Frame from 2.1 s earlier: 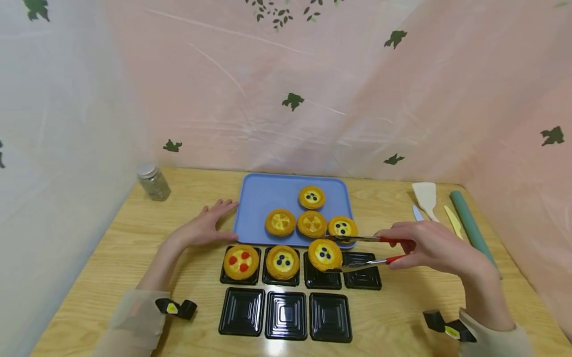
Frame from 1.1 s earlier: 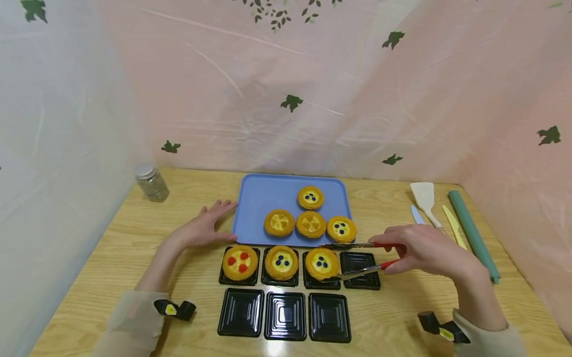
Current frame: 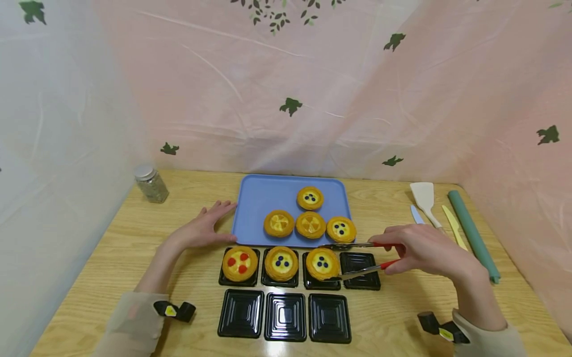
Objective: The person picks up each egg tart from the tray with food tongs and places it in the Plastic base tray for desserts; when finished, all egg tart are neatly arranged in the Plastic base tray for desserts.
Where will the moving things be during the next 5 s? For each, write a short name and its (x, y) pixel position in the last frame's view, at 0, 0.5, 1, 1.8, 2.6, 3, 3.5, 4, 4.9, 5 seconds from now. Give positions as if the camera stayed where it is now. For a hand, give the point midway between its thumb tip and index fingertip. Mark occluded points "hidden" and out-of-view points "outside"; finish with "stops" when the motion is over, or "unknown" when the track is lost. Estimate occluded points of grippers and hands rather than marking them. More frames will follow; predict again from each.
metal tongs with red handles: (370, 257) (370, 257) (370, 257) (370, 258) (369, 258) (366, 251) (326, 217) (317, 214) (312, 219) (312, 219)
right hand: (377, 261) (376, 262) (376, 262) (376, 263) (378, 261) (376, 253) (339, 221) (328, 220) stops

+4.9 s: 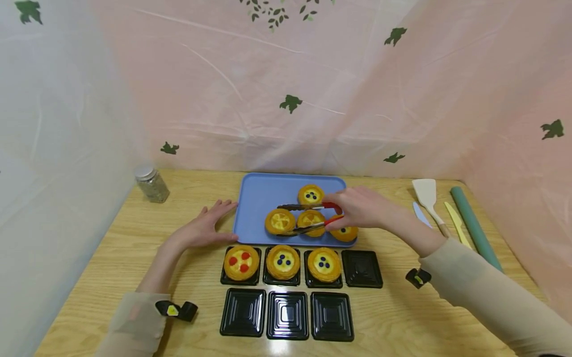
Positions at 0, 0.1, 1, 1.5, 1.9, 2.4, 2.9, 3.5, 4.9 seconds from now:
metal tongs with red handles: (314, 217) (314, 217) (312, 216) (312, 216) (314, 213) (335, 208) (377, 223) (406, 246) (411, 261)
egg tart with yellow fruit pieces: (281, 222) (281, 222) (280, 221) (280, 221) (281, 218) (297, 212) (334, 226) (362, 246) (362, 259)
right hand: (326, 220) (326, 220) (325, 219) (325, 219) (327, 217) (348, 213) (390, 229) (420, 253) (422, 266)

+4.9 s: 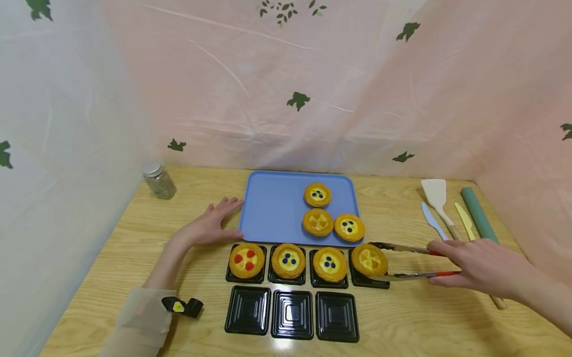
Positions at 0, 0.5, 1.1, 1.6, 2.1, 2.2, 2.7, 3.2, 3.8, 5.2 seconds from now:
metal tongs with red handles: (420, 263) (422, 263) (423, 264) (423, 264) (416, 224) (410, 214) (367, 190) (356, 187) (356, 194) (353, 194)
right hand: (431, 269) (434, 271) (434, 271) (434, 269) (428, 235) (420, 224) (382, 199) (370, 196) (371, 201) (368, 200)

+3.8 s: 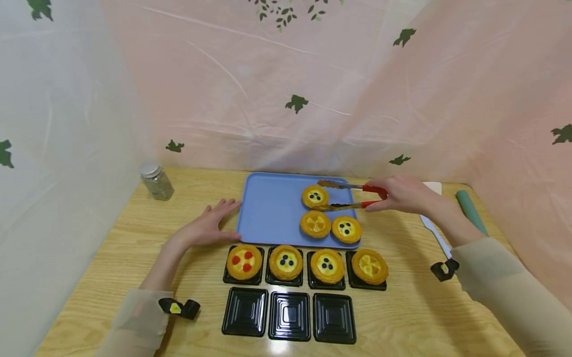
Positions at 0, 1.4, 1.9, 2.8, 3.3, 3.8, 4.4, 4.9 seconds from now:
metal tongs with red handles: (353, 196) (350, 196) (351, 196) (355, 188) (340, 212) (322, 242) (308, 263) (305, 275)
egg tart with blueberries: (315, 197) (315, 196) (315, 195) (315, 185) (296, 208) (272, 242) (257, 271) (253, 286)
right hand: (368, 203) (365, 202) (365, 202) (367, 195) (357, 220) (337, 246) (325, 265) (321, 276)

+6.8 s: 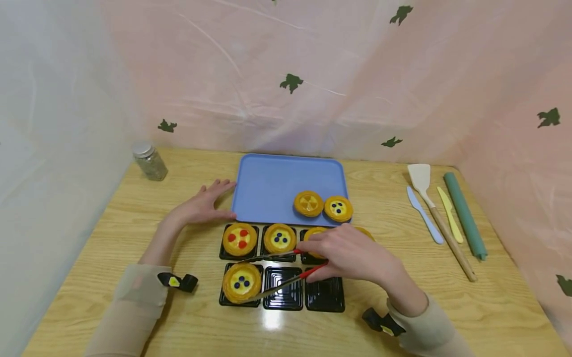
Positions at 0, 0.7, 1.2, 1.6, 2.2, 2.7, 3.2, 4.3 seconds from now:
metal tongs with red handles: (289, 268) (288, 267) (289, 267) (289, 268) (290, 269) (297, 265) (334, 231) (350, 209)
right hand: (303, 268) (300, 267) (300, 267) (300, 268) (301, 268) (310, 264) (349, 234) (364, 216)

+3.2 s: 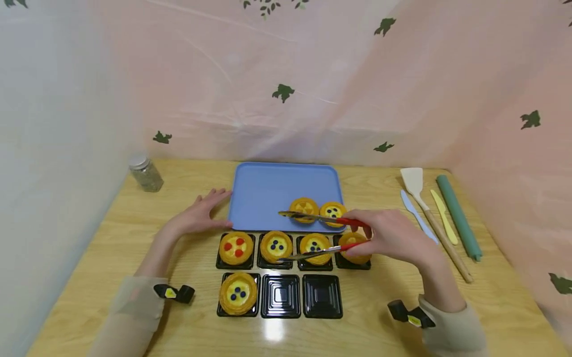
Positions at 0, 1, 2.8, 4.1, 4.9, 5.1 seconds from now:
metal tongs with red handles: (328, 236) (344, 214) (340, 215) (340, 214) (345, 210) (348, 215)
right hand: (343, 238) (357, 220) (353, 221) (353, 220) (358, 216) (360, 220)

